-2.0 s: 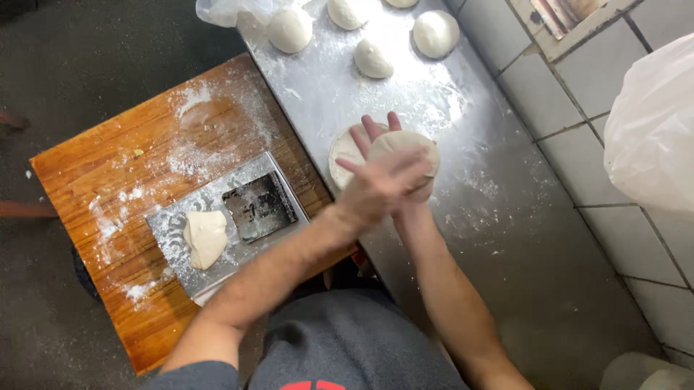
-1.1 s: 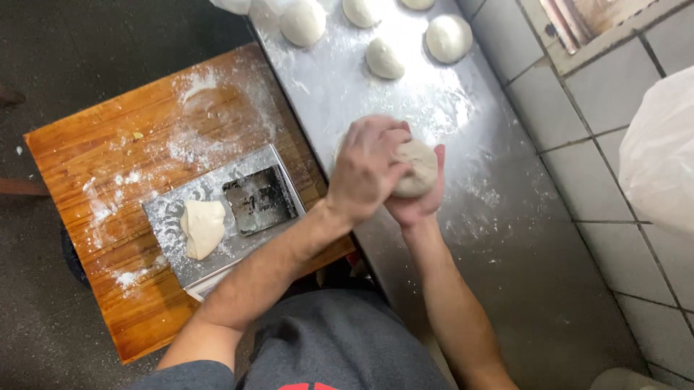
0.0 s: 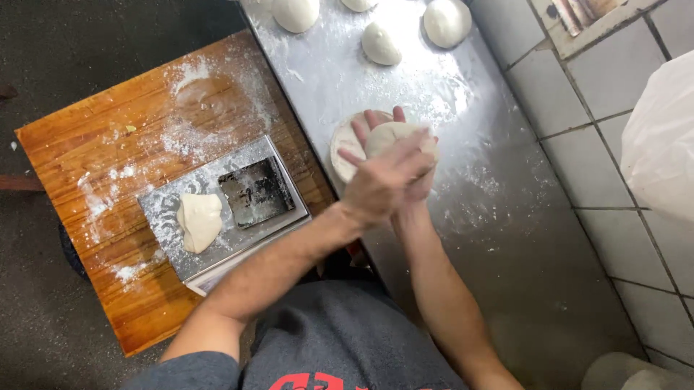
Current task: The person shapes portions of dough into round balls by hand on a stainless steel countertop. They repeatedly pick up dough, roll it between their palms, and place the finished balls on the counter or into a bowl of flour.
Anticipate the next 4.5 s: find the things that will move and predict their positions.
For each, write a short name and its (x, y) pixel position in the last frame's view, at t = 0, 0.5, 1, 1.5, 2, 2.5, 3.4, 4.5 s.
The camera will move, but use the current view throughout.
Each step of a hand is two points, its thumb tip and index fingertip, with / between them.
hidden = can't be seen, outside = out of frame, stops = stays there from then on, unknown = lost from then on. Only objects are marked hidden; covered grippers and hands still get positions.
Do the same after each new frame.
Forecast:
round white dough ball: (399, 149) (405, 163) (407, 150) (408, 154) (391, 152) (394, 169) (386, 152) hidden
left hand: (415, 160)/(411, 139) (412, 159)/(412, 139) (406, 155)/(410, 139) (413, 163)/(416, 153) (421, 172)/(424, 150) (311, 91)/(315, 80) (310, 147)/(318, 123) unknown
right hand: (420, 134)/(390, 106) (431, 140)/(408, 113) (443, 133)/(415, 105) (445, 131)/(413, 102) (442, 138)/(401, 112) (433, 138)/(377, 139) (371, 115)/(372, 123) (457, 154)/(455, 144)

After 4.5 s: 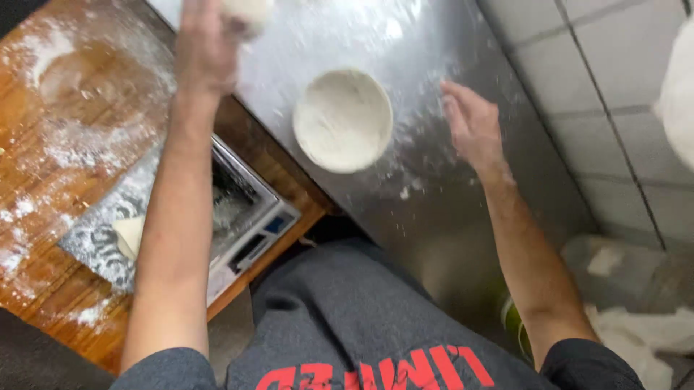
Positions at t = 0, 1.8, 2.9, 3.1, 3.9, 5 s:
pale dough portion: (130, 235) (130, 235) (160, 270) (130, 265) (256, 160) (317, 129)
right hand: (440, 99)/(435, 85) (341, 86)/(336, 60) (184, 266)/(175, 265) (132, 287)/(113, 270) (270, 171)/(258, 161) (356, 90)/(363, 102)

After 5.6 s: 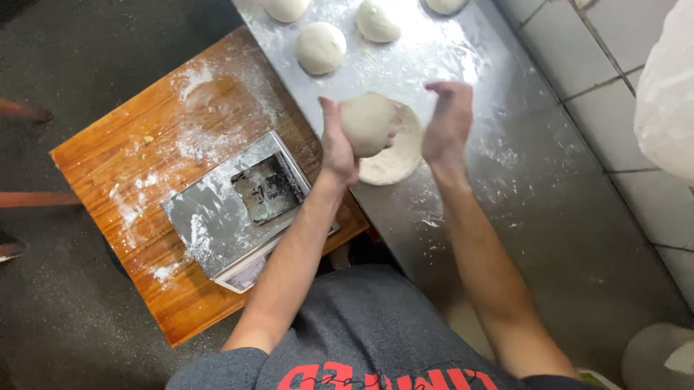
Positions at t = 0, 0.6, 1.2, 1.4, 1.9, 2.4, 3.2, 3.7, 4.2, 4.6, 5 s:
pale dough portion: (367, 124) (421, 140) (419, 119) (413, 126) (414, 136) (411, 130) (406, 134) (408, 145) (401, 133) (405, 146) (402, 162)
left hand: (326, 99)/(374, 94) (426, 149)/(434, 134) (419, 137)/(430, 110) (414, 125)/(404, 102) (413, 126)/(405, 94) (421, 128)/(403, 113) (417, 148)/(409, 121) (414, 147)/(403, 119) (405, 137)/(404, 128) (407, 145)/(406, 134) (418, 168)/(378, 84)
right hand: (440, 90)/(427, 86) (452, 122)/(418, 117) (452, 90)/(406, 76) (456, 103)/(418, 80) (460, 98)/(409, 81) (447, 101)/(419, 77) (443, 113)/(405, 89) (440, 114)/(404, 103) (441, 106)/(403, 87) (435, 106)/(411, 93) (432, 129)/(397, 128)

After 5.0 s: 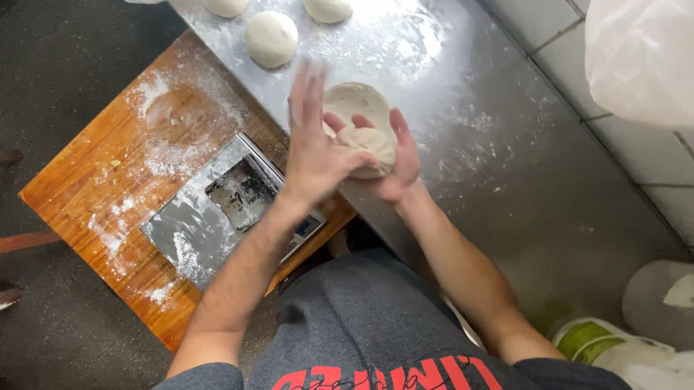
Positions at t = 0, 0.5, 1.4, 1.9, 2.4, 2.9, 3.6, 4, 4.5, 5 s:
pale dough portion: (365, 152) (446, 157) (443, 145) (429, 147) (438, 137) (406, 132) (414, 130) (417, 141) (436, 146) (419, 160)
left hand: (381, 156)/(322, 75) (327, 129)/(298, 119) (299, 126)/(300, 129) (298, 129)/(302, 133) (299, 129)/(303, 134) (296, 124)/(302, 130) (295, 119)/(299, 124) (296, 121)/(299, 125) (295, 122)/(299, 127) (298, 146)/(301, 148)
right hand: (392, 112)/(353, 117) (476, 126)/(439, 125) (329, 135)/(330, 129) (403, 144)/(414, 131) (420, 149)/(434, 123) (388, 144)/(395, 121) (387, 146)/(394, 124) (392, 153)/(397, 135) (414, 156)/(433, 126) (403, 167)/(437, 147)

